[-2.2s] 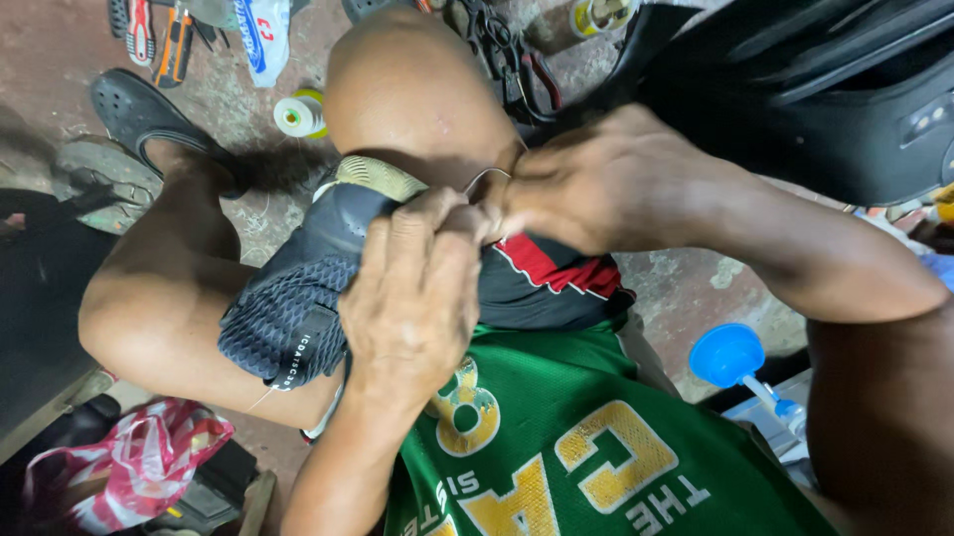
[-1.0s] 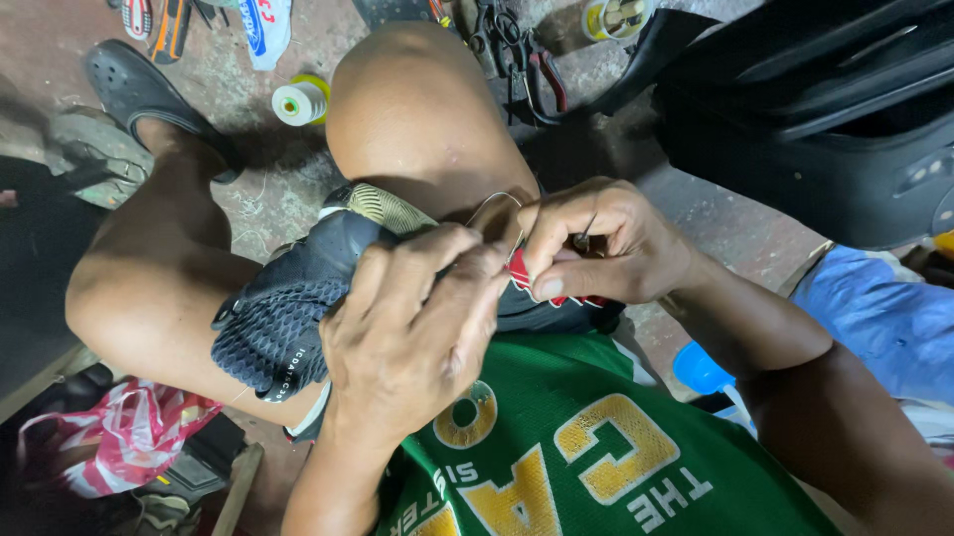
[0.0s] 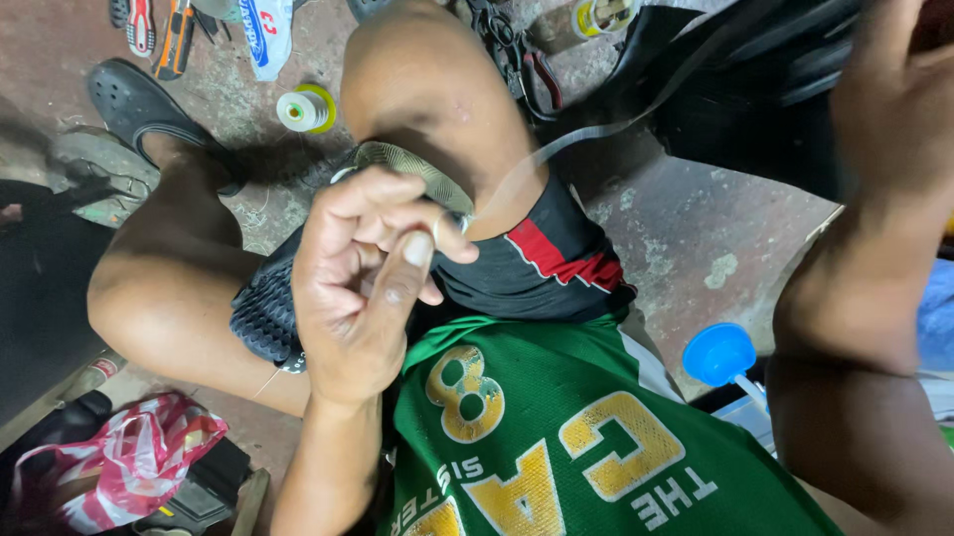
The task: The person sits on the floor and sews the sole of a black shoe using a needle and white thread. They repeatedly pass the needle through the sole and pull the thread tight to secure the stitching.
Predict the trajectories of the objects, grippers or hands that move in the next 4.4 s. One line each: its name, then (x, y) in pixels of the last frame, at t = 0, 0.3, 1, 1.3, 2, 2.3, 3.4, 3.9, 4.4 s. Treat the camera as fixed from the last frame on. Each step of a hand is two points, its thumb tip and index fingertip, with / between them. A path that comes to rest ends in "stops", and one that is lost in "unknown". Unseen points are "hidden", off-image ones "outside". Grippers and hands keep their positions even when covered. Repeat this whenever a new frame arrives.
black sneaker with tan sole: (291, 275) (282, 294) (323, 274) (305, 274) (295, 274) (343, 259) (348, 252) (343, 245) (344, 253)
wooden-handled sewing awl: hidden hidden hidden hidden hidden (556, 202) (503, 199) (493, 187) (514, 208)
white thread: (544, 153) (449, 222) (499, 176) (483, 229) (471, 222) (503, 205) (488, 192) (278, 345) (485, 179)
left hand: (417, 238)/(407, 197) (422, 230)/(412, 169) (508, 259)/(457, 145) (505, 251)/(434, 122) (499, 236)/(399, 107) (296, 328)/(204, 292) (272, 356)/(268, 346) (198, 415)/(182, 425) (305, 329)/(300, 302)
right hand: (872, 29)/(858, 39) (551, 235)/(561, 188) (587, 77)/(594, 67) (631, 12)/(608, 21) (539, 205)/(519, 174) (546, 237)/(523, 164) (443, 235)/(450, 156) (443, 223)/(454, 144) (475, 253)/(468, 116)

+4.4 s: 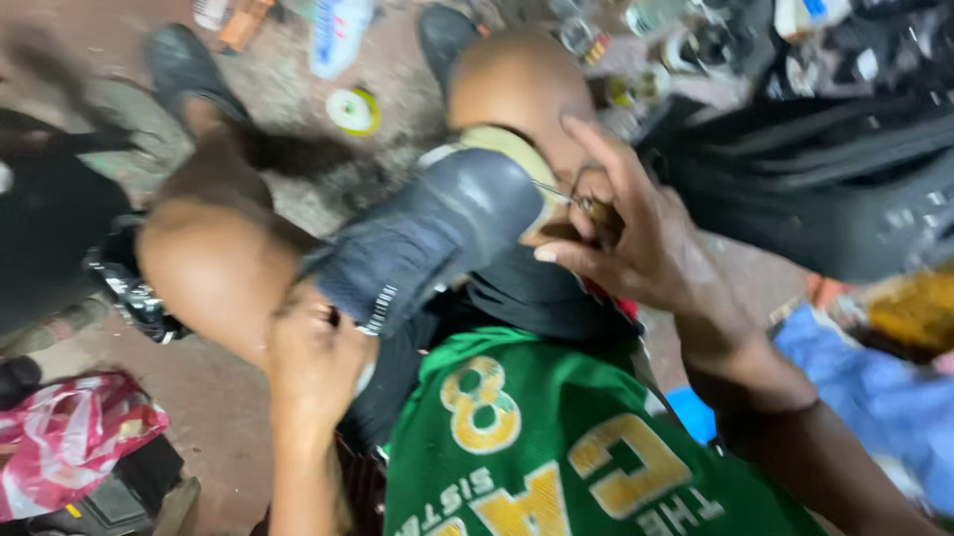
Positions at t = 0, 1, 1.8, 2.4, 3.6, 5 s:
wooden-handled sewing awl: (599, 214) hidden hidden (694, 191) (691, 141) (583, 209)
white thread: (574, 186) (578, 204) (554, 143) (565, 208) (560, 228) hidden
left hand: (359, 301)/(360, 274) (386, 292)/(392, 281) (403, 291)/(390, 270) (396, 285)/(388, 264) (361, 246)/(397, 206) (342, 204)/(387, 207)
right hand: (548, 252)/(580, 125) (633, 193)/(640, 213) (521, 193)/(546, 221) (629, 196)/(622, 208) (702, 97)/(659, 106) (603, 224)/(580, 198)

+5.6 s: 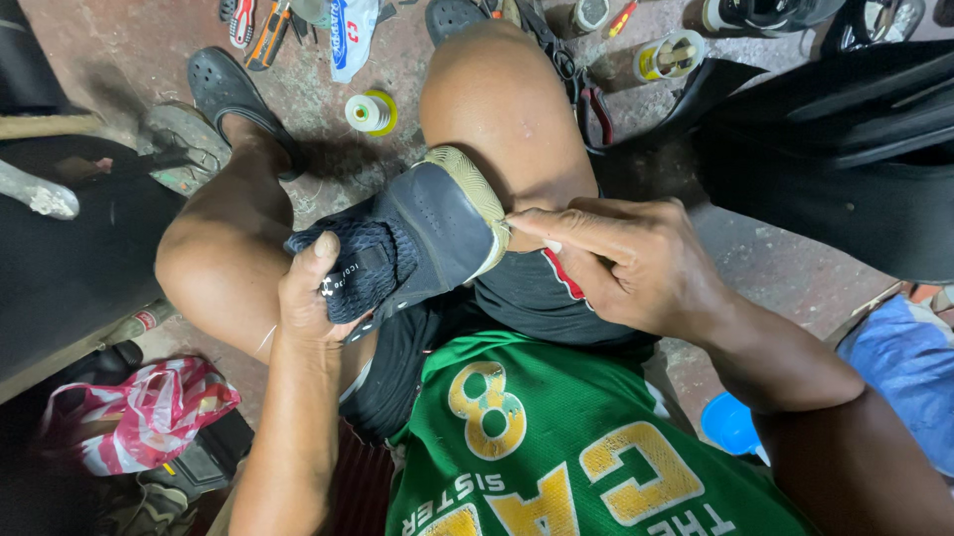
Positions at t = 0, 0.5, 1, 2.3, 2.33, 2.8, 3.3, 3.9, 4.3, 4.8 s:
black sneaker with tan sole: (400, 246) (399, 248) (404, 245) (403, 243) (403, 243) (423, 244) (335, 252) (332, 254) (352, 246) (394, 238)
wooden-handled sewing awl: (514, 225) (514, 222) (519, 221) hidden hidden (564, 235) stops
white thread: (268, 337) (268, 337) (268, 337) (268, 337) (268, 337) (268, 337) (297, 333) (249, 355) (419, 261) (506, 249)
left hand: (326, 241)/(369, 227) (322, 244)/(367, 230) (339, 254)/(378, 218) (387, 272)/(429, 218) (387, 271)/(427, 218) (310, 339)/(322, 306) (195, 387)/(188, 395) (321, 341)/(309, 338) (247, 421)/(269, 404) (363, 303)/(365, 296)
right hand: (563, 241)/(519, 210) (570, 243)/(522, 206) (577, 258)/(532, 208) (525, 234)/(528, 224) (522, 233)/(528, 222) (544, 224)/(534, 164) (332, 355)/(286, 306) (338, 311)/(343, 298) (325, 343)/(323, 319) (351, 357)/(322, 330)

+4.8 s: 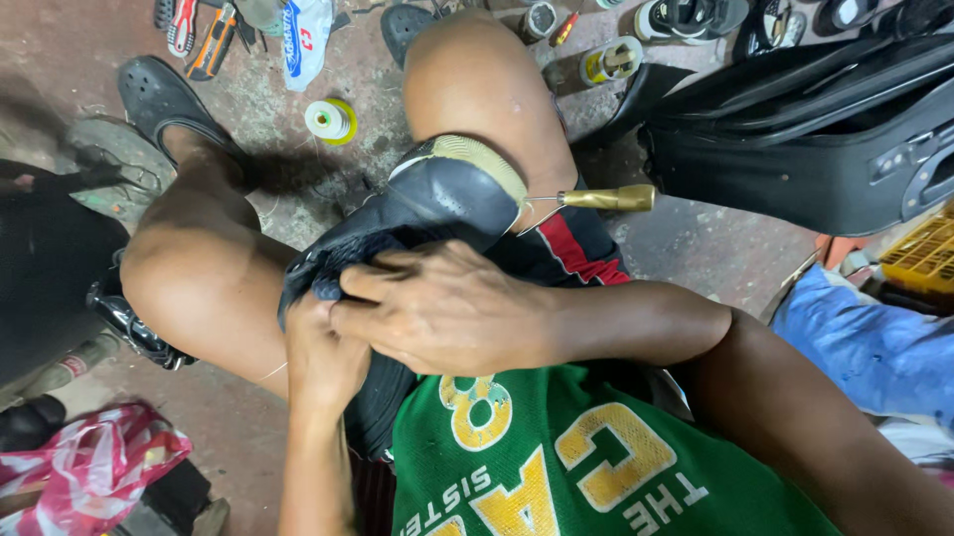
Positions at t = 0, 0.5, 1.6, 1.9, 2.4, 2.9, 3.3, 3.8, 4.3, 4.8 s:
wooden-handled sewing awl: (604, 198) (604, 198) (604, 198) (590, 200) (573, 203) (556, 207) (543, 211) stops
white thread: (534, 217) (539, 214) hidden hidden hidden hidden hidden hidden (524, 237) (524, 236)
left hand: (370, 297)/(370, 291) (358, 332)/(336, 314) unknown
right hand: (378, 346)/(348, 318) (391, 336)/(370, 308) (386, 363)/(358, 342) (523, 285)/(526, 211) (590, 210)/(587, 199) (586, 222)/(550, 208) (567, 225)/(548, 203) (554, 226)/(544, 199) (531, 226)/(568, 185) (542, 225)/(576, 199)

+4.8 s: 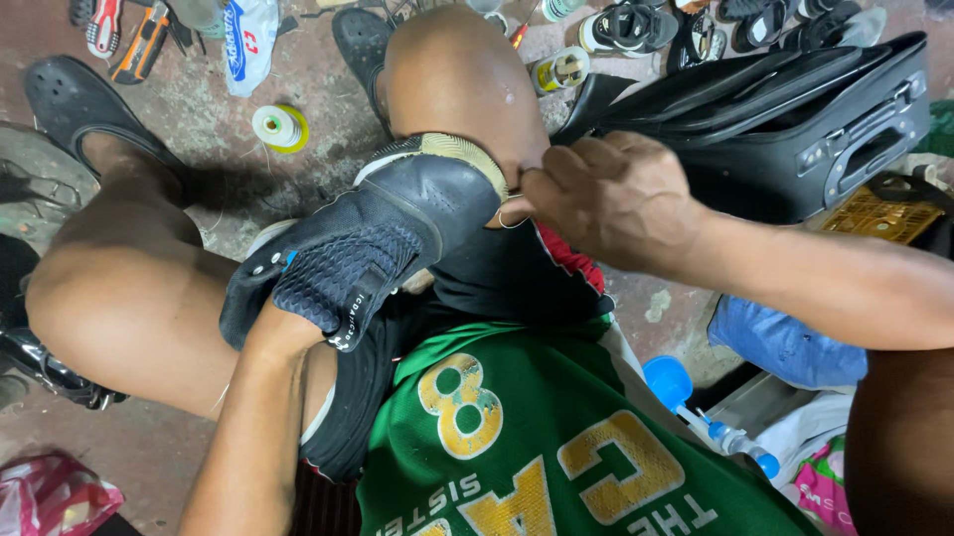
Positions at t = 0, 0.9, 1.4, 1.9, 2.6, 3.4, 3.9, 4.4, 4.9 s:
black sneaker with tan sole: (370, 238) (387, 233) (397, 221) (379, 224) (400, 218) (423, 196) (406, 212) (378, 223) (375, 225)
wooden-handled sewing awl: (517, 195) (570, 186) hidden hidden hidden hidden (592, 203) (540, 187) (534, 192)
white thread: (510, 219) (524, 209) (524, 216) (533, 196) (534, 198) (532, 216) (540, 209) (528, 194) (227, 341)
left hand: (357, 273)/(369, 256) (271, 308)/(270, 289) (528, 209)/(535, 188) (492, 206)/(485, 154) (541, 232)/(552, 116) (573, 208)/(527, 60) (288, 337)/(221, 314) (277, 371)/(261, 421) (30, 456)/(26, 477)
right hand: (519, 214)/(550, 186) (568, 206)/(636, 176) (551, 256)/(585, 212) (592, 175)/(609, 165) (529, 229)/(535, 209) (599, 182)/(594, 158) (545, 238)/(539, 161) (477, 218)/(503, 155) (477, 213)/(502, 148)

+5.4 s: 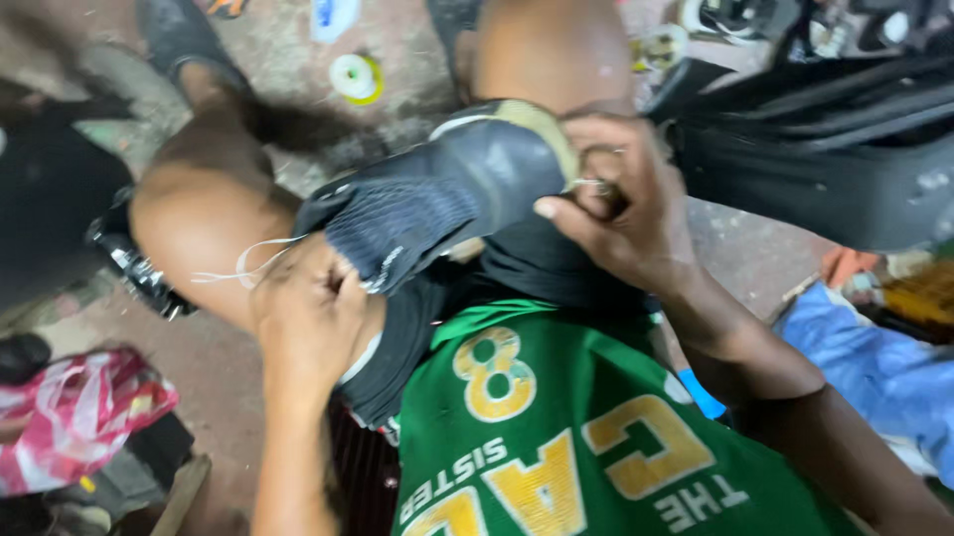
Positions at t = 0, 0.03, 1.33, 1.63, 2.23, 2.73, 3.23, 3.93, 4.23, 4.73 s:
black sneaker with tan sole: (440, 194) (440, 193) (436, 202) (425, 198) (422, 201) (431, 189) (424, 185) (425, 191) stops
wooden-handled sewing awl: (605, 189) (608, 193) hidden hidden hidden (614, 178) (723, 129) (588, 168) (581, 168) (582, 161)
white thread: (246, 265) (250, 263) (626, 116) (599, 98) (589, 71) (598, 49) (627, 82) stops
left hand: (352, 264)/(349, 256) (351, 266)/(348, 261) (365, 264)/(351, 266) (355, 276)/(329, 294) (327, 273)/(296, 308) (360, 225)/(388, 231) (337, 167)/(363, 166) (351, 176)/(379, 172) (351, 182)/(383, 183) (353, 191)/(387, 193)
right hand: (543, 203)/(578, 125) (548, 209)/(582, 122) (644, 182)/(635, 194) (525, 210)/(552, 204) (583, 143)/(586, 171) (635, 112)/(614, 138) (754, 94)/(719, 74) (618, 186)/(601, 154) stops

